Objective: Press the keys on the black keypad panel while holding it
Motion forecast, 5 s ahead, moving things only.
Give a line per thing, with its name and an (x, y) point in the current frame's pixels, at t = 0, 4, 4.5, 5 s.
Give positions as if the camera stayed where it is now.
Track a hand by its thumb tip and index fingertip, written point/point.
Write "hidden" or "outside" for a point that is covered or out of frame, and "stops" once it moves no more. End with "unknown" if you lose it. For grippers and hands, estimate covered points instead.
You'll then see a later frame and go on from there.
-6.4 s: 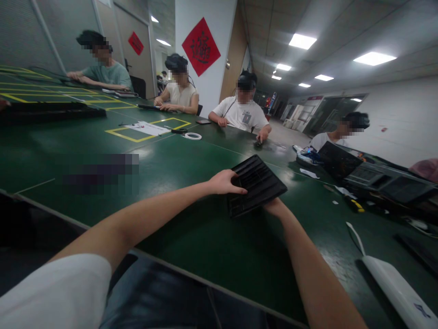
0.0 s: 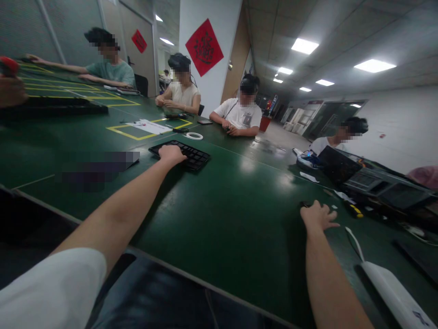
black keypad panel: (181, 155) (255, 190) (226, 164) (175, 156)
small black handheld device: (305, 206) hidden (285, 191) (301, 204)
left hand: (188, 158)/(176, 155) (244, 194)/(240, 187) (220, 168)/(212, 165) (185, 158)/(175, 157)

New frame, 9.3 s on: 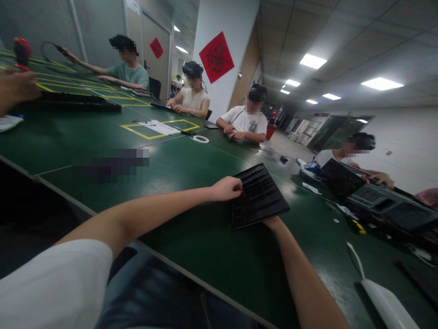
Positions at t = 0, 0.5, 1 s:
black keypad panel: (257, 196) (257, 195) (246, 176)
left hand: (240, 193)/(240, 193) (243, 188)/(240, 187) (235, 179)/(229, 177)

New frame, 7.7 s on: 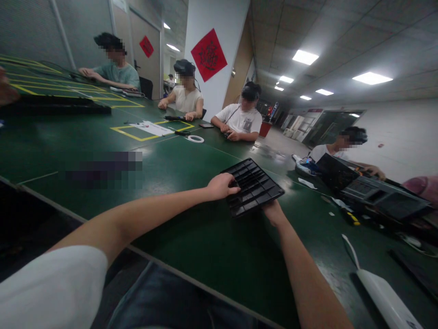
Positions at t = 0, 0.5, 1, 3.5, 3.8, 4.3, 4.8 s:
black keypad panel: (248, 186) (252, 186) (253, 194) (252, 195) (252, 195) (253, 193) (254, 188)
left hand: (239, 190)/(234, 185) (241, 191)/(239, 185) (242, 197)/(239, 189) (240, 189)/(232, 197) (236, 188)/(233, 192) (239, 193)/(237, 189) (239, 189)/(232, 186)
right hand: (254, 197)/(254, 190) (245, 204)/(246, 197) (249, 199)/(245, 187) (248, 204)/(244, 192) (249, 204)/(245, 193) (249, 204)/(245, 191) (253, 201)/(252, 191)

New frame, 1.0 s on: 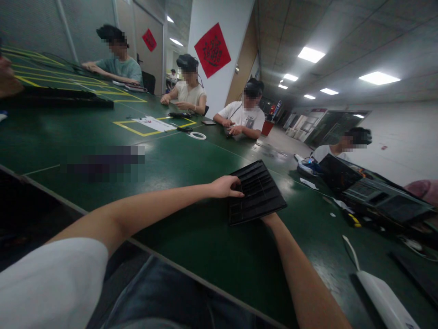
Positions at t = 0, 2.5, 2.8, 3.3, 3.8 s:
left hand: (243, 195)/(240, 187) (241, 187)/(233, 194) (237, 186)/(234, 190) (241, 191)/(238, 187) (240, 187)/(233, 184)

